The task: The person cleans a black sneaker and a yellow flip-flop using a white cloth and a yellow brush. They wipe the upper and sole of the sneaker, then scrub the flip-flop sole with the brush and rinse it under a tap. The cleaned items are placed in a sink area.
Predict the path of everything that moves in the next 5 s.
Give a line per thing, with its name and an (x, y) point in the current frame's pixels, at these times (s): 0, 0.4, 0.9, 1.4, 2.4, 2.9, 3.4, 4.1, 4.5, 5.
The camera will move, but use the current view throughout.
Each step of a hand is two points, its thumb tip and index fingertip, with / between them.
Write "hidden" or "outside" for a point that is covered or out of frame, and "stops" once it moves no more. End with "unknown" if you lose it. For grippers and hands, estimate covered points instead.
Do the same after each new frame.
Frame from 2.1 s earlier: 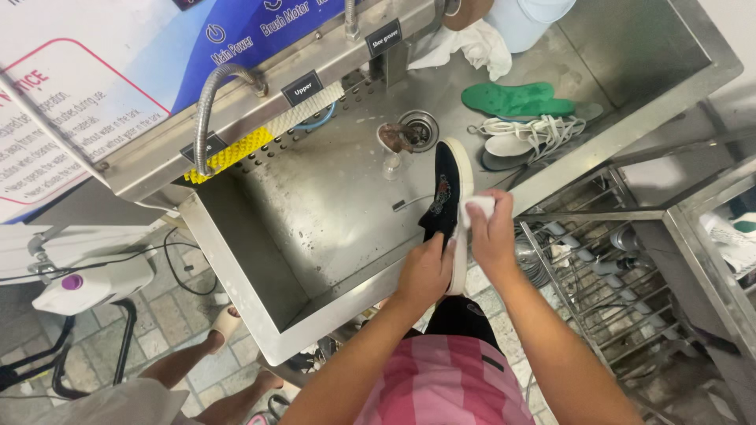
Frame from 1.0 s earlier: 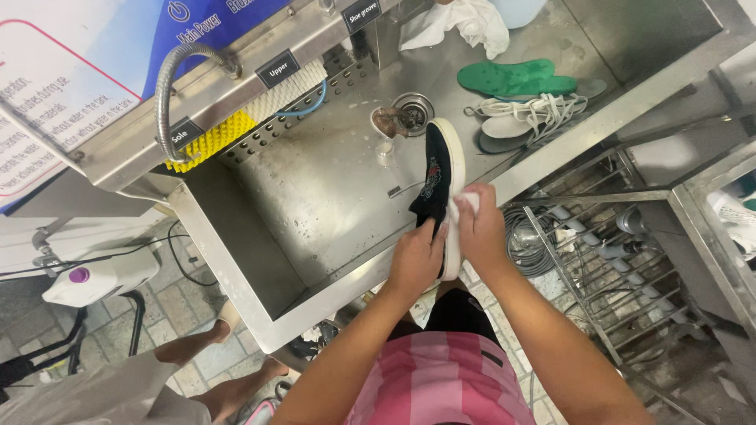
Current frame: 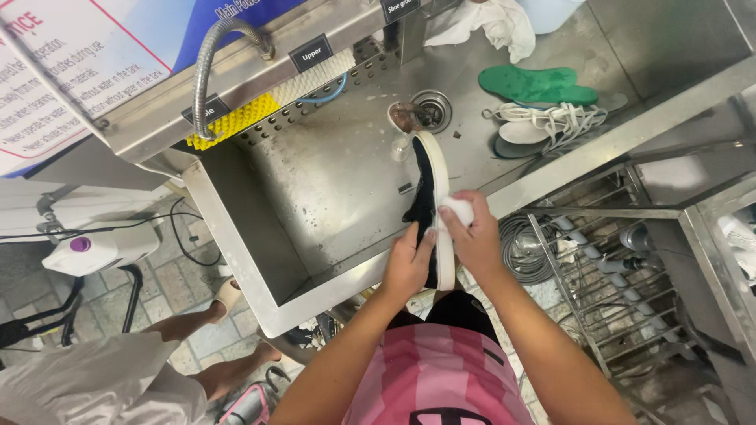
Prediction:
black slip-on sneaker with cream sole: (431, 208) (438, 208) (436, 204) (430, 206) (379, 219) (323, 225) (260, 282) (277, 283) stops
small white cleaning sponge: (456, 211) (461, 227) (460, 189) (466, 223) (424, 168) (371, 222) (217, 228) (225, 221) (257, 259) (284, 311)
left hand: (433, 232)/(428, 234) (436, 233)/(430, 236) (432, 228)/(430, 224) (440, 239)/(438, 223) (396, 230)/(393, 213) (312, 191)/(324, 205) (201, 232)/(226, 232) (218, 242)/(236, 242) (212, 240)/(234, 241) (210, 241)/(232, 242)
right hand: (444, 211)/(453, 203) (449, 225)/(457, 216) (448, 186)/(457, 179) (454, 218)/(458, 214) (425, 158)/(428, 148) (360, 218)/(364, 202) (204, 234)/(206, 226) (211, 228)/(216, 222) (244, 267)/(247, 259) (271, 318)/(272, 307)

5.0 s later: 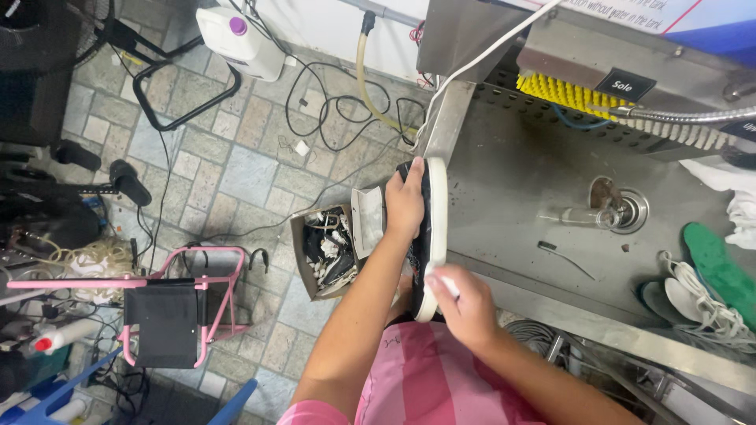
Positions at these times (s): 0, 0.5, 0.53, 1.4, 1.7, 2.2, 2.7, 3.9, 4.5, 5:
black slip-on sneaker with cream sole: (429, 238) (428, 239) (428, 241) (424, 216) (426, 214) (422, 221) (443, 220) (500, 230) (514, 218) (529, 231)
small white cleaning sponge: (445, 284) (457, 168) (455, 183) (449, 291) (457, 234) (459, 298) (523, 253) (625, 216) (562, 261) (565, 256)
left hand: (417, 159)/(427, 175) (418, 158)/(429, 171) (417, 158)/(427, 170) (388, 143)/(403, 153) (389, 141)/(404, 154) (400, 152)/(408, 175) (438, 207)/(443, 205) (483, 214)/(492, 207) (499, 235)/(507, 200) (490, 239)/(517, 215)
right hand: (431, 279)/(436, 270) (443, 162)/(450, 161) (440, 180)/(447, 178) (446, 285)/(447, 274) (448, 234)/(452, 228) (456, 298)/(457, 290) (528, 247)/(529, 236) (627, 209)/(637, 203) (570, 255)/(578, 241) (561, 267)/(536, 218)

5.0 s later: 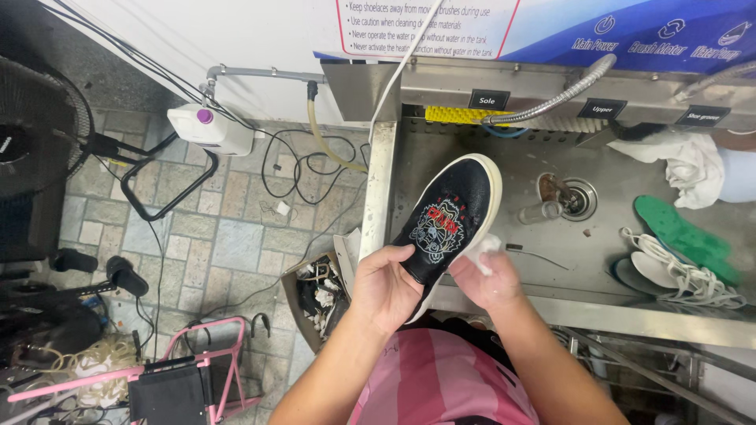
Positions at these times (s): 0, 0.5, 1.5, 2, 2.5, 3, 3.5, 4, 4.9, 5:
black slip-on sneaker with cream sole: (439, 234) (447, 220) (444, 205) (443, 228) (387, 248) (382, 246) (382, 250) (385, 249) stops
small white cleaning sponge: (484, 250) (488, 236) (526, 221) (506, 211) (395, 257) (388, 244) (377, 250) (394, 265) (403, 245) (397, 244)
left hand: (408, 247)/(429, 222) (431, 295)/(437, 254) (389, 251)/(372, 214) (387, 253)/(384, 226) (342, 266)/(343, 251) (379, 282)/(357, 240) stops
right hand: (482, 260)/(456, 223) (462, 233)/(449, 207) (512, 230)/(526, 211) (481, 222)/(516, 200) (397, 278)/(394, 254) (391, 253)/(390, 245) (384, 252)/(382, 251) (394, 266)/(399, 267) (410, 243)/(406, 244) (402, 247)/(400, 246)

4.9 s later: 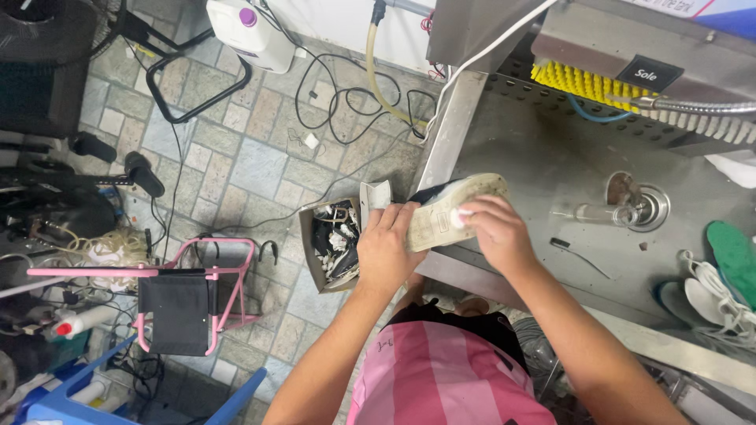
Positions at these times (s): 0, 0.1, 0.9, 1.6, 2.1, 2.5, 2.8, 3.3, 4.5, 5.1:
black slip-on sneaker with cream sole: (442, 217) (446, 214) (652, 260) (712, 263) outside outside outside outside outside outside
small white cleaning sponge: (459, 217) (454, 215) (634, 268) (716, 272) outside outside outside outside outside outside
left hand: (420, 249)/(414, 204) (422, 247)/(416, 201) (579, 282)/(618, 238) (630, 284)/(677, 241) (687, 305)/(747, 265) (727, 304)/outside (740, 315)/outside (751, 317)/outside outside outside
right hand: (467, 217)/(464, 217) (458, 219)/(457, 218) (635, 278)/(653, 277) (698, 285)/(717, 280) outside outside outside outside outside outside

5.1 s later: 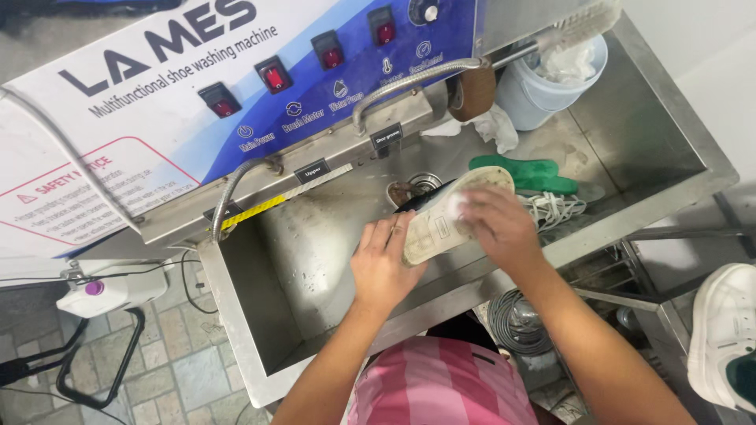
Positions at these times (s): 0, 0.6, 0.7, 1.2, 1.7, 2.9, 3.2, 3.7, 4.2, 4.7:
black slip-on sneaker with cream sole: (449, 218) (416, 215) (413, 210) (400, 206) (406, 219) (417, 238) (412, 243) (391, 257) (390, 252) (401, 216)
small white cleaning sponge: (458, 205) (530, 199) (489, 202) (432, 218) (495, 200) (436, 297) (431, 307) (428, 313) (434, 310) (428, 284)
left hand: (422, 258)/(412, 214) (385, 270)/(355, 227) (383, 270)/(353, 226) (382, 267)/(349, 226) (387, 276)/(348, 236) (344, 279)/(355, 262) (339, 283)/(328, 263) (350, 271)/(326, 249) (346, 267)/(322, 242) (343, 278)/(330, 252)
right hand: (455, 227)/(455, 220) (518, 208)/(540, 195) (477, 219)/(495, 203) (428, 231)/(435, 227) (497, 198)/(499, 185) (422, 276)/(405, 259) (412, 291)/(400, 268) (410, 303)/(391, 269) (414, 299)/(391, 260) (411, 263)/(394, 225)

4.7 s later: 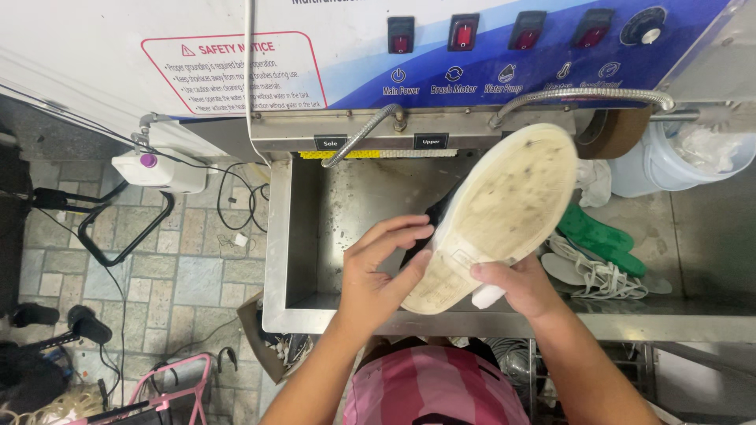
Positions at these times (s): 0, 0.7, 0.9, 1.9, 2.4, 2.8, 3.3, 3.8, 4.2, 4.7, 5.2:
black slip-on sneaker with cream sole: (489, 220) (537, 205) (539, 206) (564, 216) (542, 215) (537, 216) (515, 221) (477, 231) (461, 236) (457, 228) (451, 213)
small white cleaning sponge: (488, 295) (506, 280) (510, 279) (532, 284) (511, 286) (512, 289) (493, 287) (481, 297) (549, 223) (456, 259) (457, 237)
left hand: (427, 257)/(425, 227) (444, 263)/(417, 214) (448, 255)/(420, 211) (444, 241)/(446, 214) (443, 257)/(433, 219) (434, 252)/(431, 227) (457, 243)/(455, 223) (459, 252)/(448, 216) (439, 234)/(445, 226) (430, 223)/(442, 224) (419, 209)/(436, 211)
right hand: (481, 268)/(475, 226) (517, 255)/(504, 205) (521, 253)/(507, 204) (548, 260)/(531, 208) (523, 260)/(510, 220) (519, 262)/(504, 219) (495, 263)/(483, 234) (479, 273)/(469, 238) (563, 224)/(569, 209) (452, 279)/(456, 263) (451, 256)/(456, 240)

